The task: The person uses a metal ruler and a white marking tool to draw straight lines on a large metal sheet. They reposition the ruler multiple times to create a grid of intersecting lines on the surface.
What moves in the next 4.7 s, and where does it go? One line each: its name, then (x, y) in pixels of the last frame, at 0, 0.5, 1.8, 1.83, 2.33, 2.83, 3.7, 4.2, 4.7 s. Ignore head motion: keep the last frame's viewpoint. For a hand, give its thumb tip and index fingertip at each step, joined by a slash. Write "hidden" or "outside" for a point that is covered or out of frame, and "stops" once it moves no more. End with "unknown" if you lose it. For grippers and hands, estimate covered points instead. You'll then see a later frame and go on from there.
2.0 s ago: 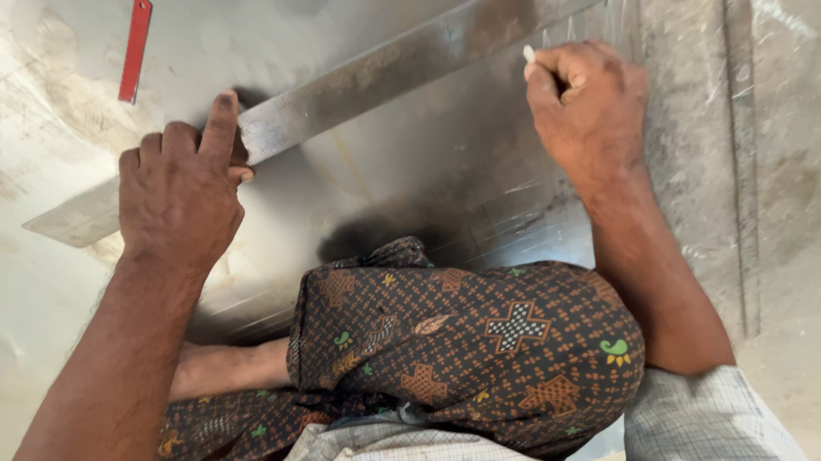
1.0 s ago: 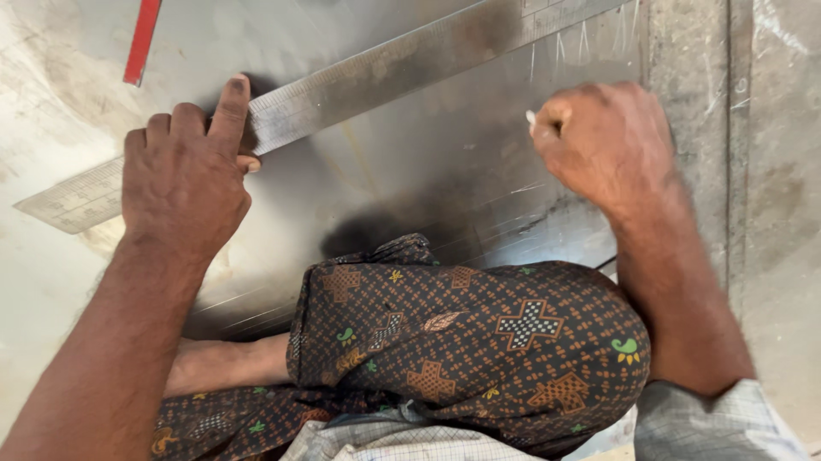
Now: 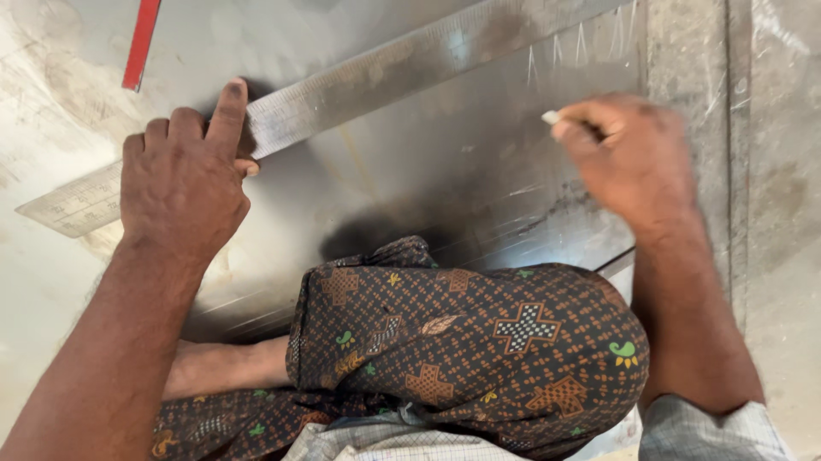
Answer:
steel L-shaped square ruler: (353, 85) (336, 93) (339, 92) (337, 92) (328, 87) (323, 89) (317, 90) stops
white chalk marking stick: (552, 118) (772, 26) hidden hidden (773, 111) (774, 114) hidden hidden hidden
left hand: (248, 169)/(231, 86) (239, 170)/(222, 89) (238, 172)/(217, 88) (238, 172)/(217, 88) (234, 171)/(209, 85) (228, 173)/(203, 85) (222, 178)/(195, 87) (215, 179)/(190, 87) (214, 181)/(188, 93)
right hand: (567, 130)/(570, 120) (800, 32)/(789, 35) (795, 126)/(800, 142) (794, 129)/(797, 143) (769, 121)/(785, 113) (774, 133)/(781, 116) (763, 137)/(756, 133) (777, 122)/(770, 117) unknown

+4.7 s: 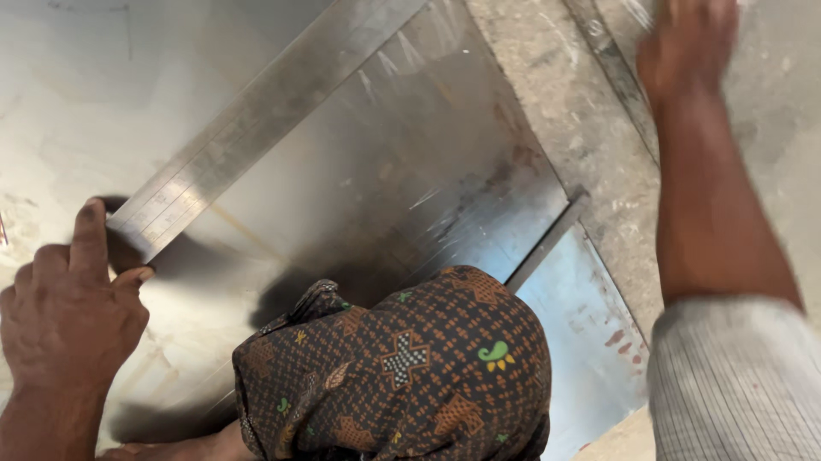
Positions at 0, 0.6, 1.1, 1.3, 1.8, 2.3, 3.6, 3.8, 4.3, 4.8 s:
steel L-shaped square ruler: (212, 159) (214, 162) (207, 161) (209, 162) (220, 155) (173, 171) (173, 219) (173, 221) (165, 223) (164, 226)
left hand: (144, 279)/(87, 210) (146, 280)/(88, 208) (146, 275)/(87, 204) (146, 273)/(86, 203) (154, 268)/(96, 199) (108, 281)/(47, 245) (13, 416)/outside (9, 418)/outside (6, 420)/outside (4, 422)/outside

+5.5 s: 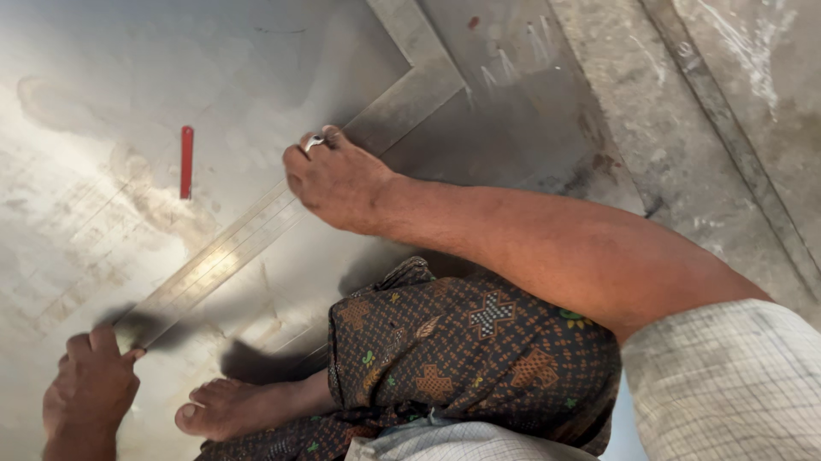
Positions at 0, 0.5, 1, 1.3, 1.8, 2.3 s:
steel L-shaped square ruler: (280, 211) (308, 192) (291, 198) (285, 202) (286, 193) (312, 187)
white chalk marking stick: hidden (327, 131) (301, 204) (295, 277) (294, 278) (252, 349)
left hand: (139, 353)/(105, 336) (169, 333)/(146, 316) (181, 300)/(167, 284) (189, 298)/(167, 278) (189, 290)/(159, 264) (182, 323)/(144, 307)
right hand: (326, 190)/(309, 164) (354, 174)/(335, 138) (323, 227)/(298, 206) (303, 284)/(289, 265) (299, 285)/(298, 272) (250, 376)/(273, 347)

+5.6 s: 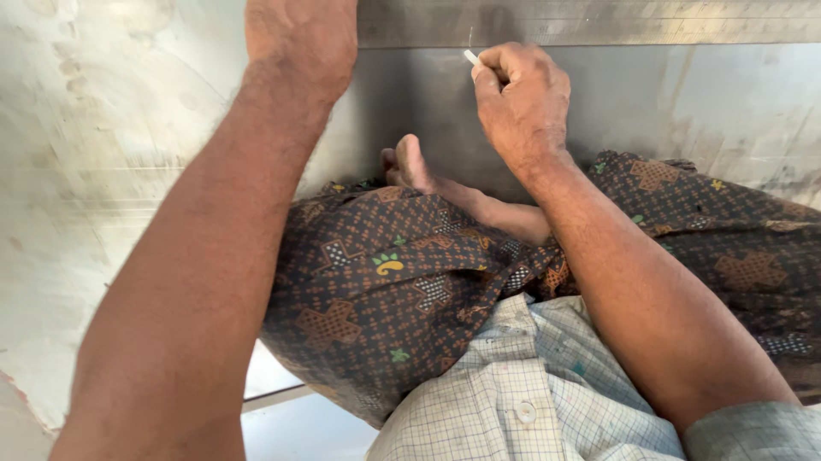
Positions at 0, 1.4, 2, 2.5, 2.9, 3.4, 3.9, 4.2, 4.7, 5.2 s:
white chalk marking stick: (473, 59) (464, 106) (478, 54) (478, 50) (462, 117) (458, 69) (458, 57) (461, 58) (462, 56) (457, 117)
left hand: (332, 35)/(323, 17) (336, 33)/(337, 24) (337, 31)/(340, 18) unknown
right hand: (480, 70)/(484, 68) (467, 113)/(466, 107) (482, 69)/(485, 66) (481, 69)/(485, 68) (473, 118)/(471, 112) (462, 86)/(465, 82) (461, 73)/(465, 69) (466, 73)/(469, 73) (469, 73)/(469, 71) (468, 117)/(466, 110)

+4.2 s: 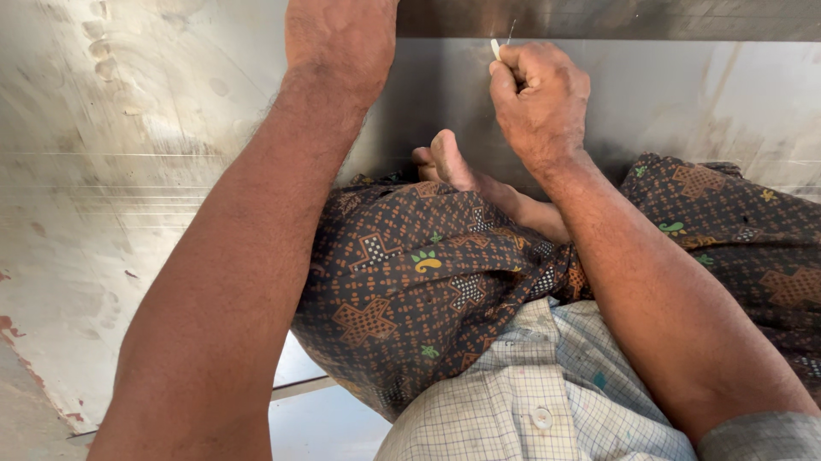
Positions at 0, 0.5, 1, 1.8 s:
white chalk marking stick: (495, 50) (496, 48) (488, 111) (499, 45)
left hand: (365, 31)/(370, 16) (365, 39)/(366, 34) (376, 18)/(378, 17) (375, 26)/(374, 21)
right hand: (499, 66)/(503, 66) (502, 65)/(502, 64) (499, 111)/(497, 104) (504, 59)/(506, 57)

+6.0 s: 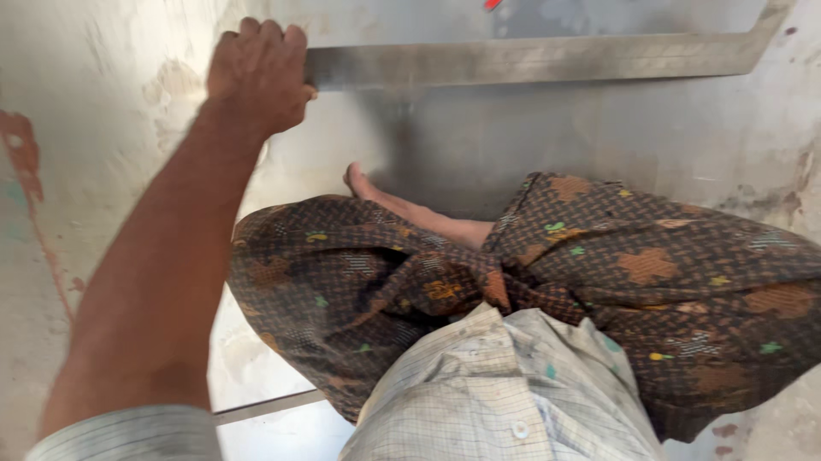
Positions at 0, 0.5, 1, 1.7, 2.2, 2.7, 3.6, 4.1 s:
steel L-shaped square ruler: (513, 60) (503, 69) (600, 97) (649, 33) (250, 8) (253, 70) (193, 91) (249, 80)
white chalk marking stick: hidden (746, 253) (763, 233) (730, 279) hidden hidden (272, 46) (282, 36)
left hand: (314, 98)/(285, 50) (289, 154)/(220, 88) (388, 239)/(331, 198) (244, 187)/(180, 159) (46, 54)/outside (111, 126)/(71, 63) (105, 119)/(85, 96) unknown

